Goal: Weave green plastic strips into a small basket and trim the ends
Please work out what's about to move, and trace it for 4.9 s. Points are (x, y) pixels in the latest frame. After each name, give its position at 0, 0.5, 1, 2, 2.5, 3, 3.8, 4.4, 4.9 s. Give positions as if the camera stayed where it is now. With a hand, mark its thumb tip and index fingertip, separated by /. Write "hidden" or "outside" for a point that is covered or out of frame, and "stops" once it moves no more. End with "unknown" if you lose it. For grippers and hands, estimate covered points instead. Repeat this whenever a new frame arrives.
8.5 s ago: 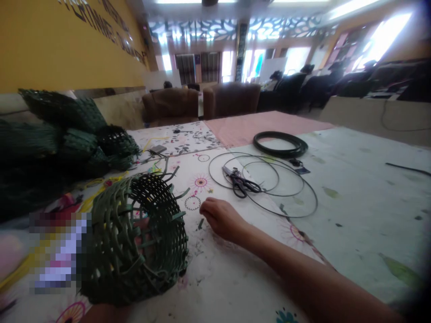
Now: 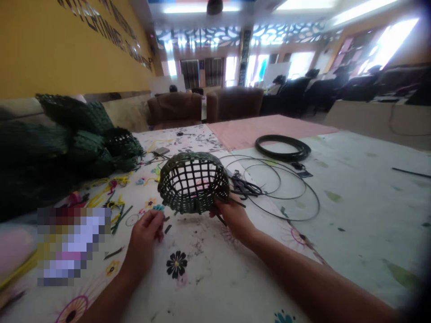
small green woven basket: (194, 183) (188, 189) (169, 189) (188, 201) (190, 202) (190, 202) (191, 203) stops
left hand: (166, 213)/(164, 222) (184, 219)/(183, 214) (167, 214)/(166, 220) (172, 216)/(170, 217) (172, 218)/(167, 225) (176, 216)/(171, 224) (173, 218)/(168, 225) (174, 219)/(169, 226) (171, 219)/(164, 226)
right hand: (212, 194)/(214, 196) (203, 202)/(209, 199) (196, 217)/(199, 201) (204, 217)/(207, 180) (202, 219)/(207, 182) (200, 219)/(206, 185) (201, 224)/(207, 188) stops

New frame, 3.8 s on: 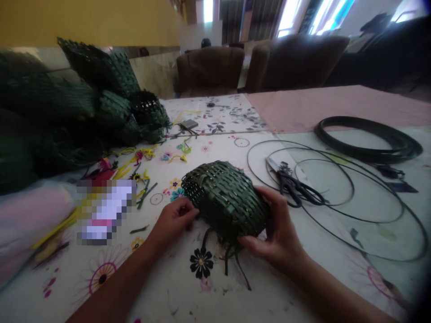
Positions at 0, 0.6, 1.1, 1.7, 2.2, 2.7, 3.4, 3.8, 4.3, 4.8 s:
small green woven basket: (226, 200) (228, 201) (227, 202) (224, 209) (225, 210) (226, 211) (227, 205) stops
right hand: (238, 233)/(255, 188) (238, 232)/(256, 189) (240, 232)/(258, 189) (239, 245)/(258, 196) (236, 246)/(256, 197) (237, 247)/(256, 197) (240, 240)/(258, 194) stops

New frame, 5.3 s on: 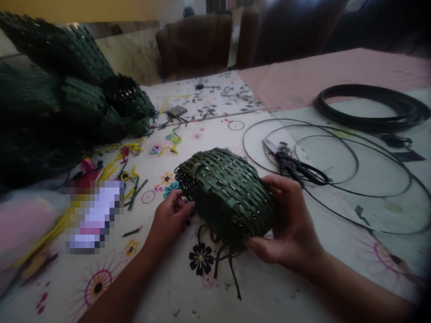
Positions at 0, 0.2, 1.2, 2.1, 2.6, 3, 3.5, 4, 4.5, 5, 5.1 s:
small green woven basket: (226, 196) (227, 196) (232, 197) (228, 196) (223, 196) (221, 193) (225, 192) (222, 191) (222, 192) (209, 184) (208, 188)
right hand: (241, 235)/(259, 182) (242, 234)/(261, 181) (248, 235)/(267, 181) (246, 237)/(259, 180) (246, 236)/(255, 179) (246, 234)/(255, 177) (249, 221)/(260, 172) (254, 204)/(257, 167) (253, 204)/(253, 168) (291, 173)/(299, 166) (294, 172)/(303, 164)

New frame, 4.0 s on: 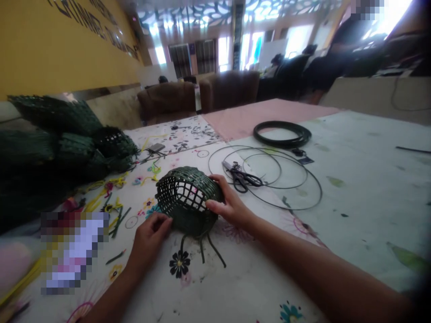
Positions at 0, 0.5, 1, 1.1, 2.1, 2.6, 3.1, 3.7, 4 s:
small green woven basket: (189, 201) (190, 201) (180, 198) (180, 201) (172, 203) (167, 205) (157, 204) (166, 208) (167, 210)
black-handled scissors: (241, 178) (241, 178) (238, 176) (239, 176) (234, 160) (214, 182) (174, 250) (185, 243) (188, 242)
left hand: (171, 219)/(169, 225) (171, 222)/(169, 227) (153, 216)/(152, 216) (150, 215)/(150, 214) (151, 219)/(154, 220) (152, 218)/(146, 220) (141, 217)/(142, 216) (150, 224)/(154, 226) (150, 225)/(154, 228)
right hand: (205, 202)/(208, 179) (205, 202)/(206, 181) (239, 182)/(245, 177) (241, 181)/(247, 175) (233, 166)/(232, 159) (213, 213)/(206, 188) (185, 300)/(168, 266) (184, 266)/(182, 252) (182, 263)/(183, 249)

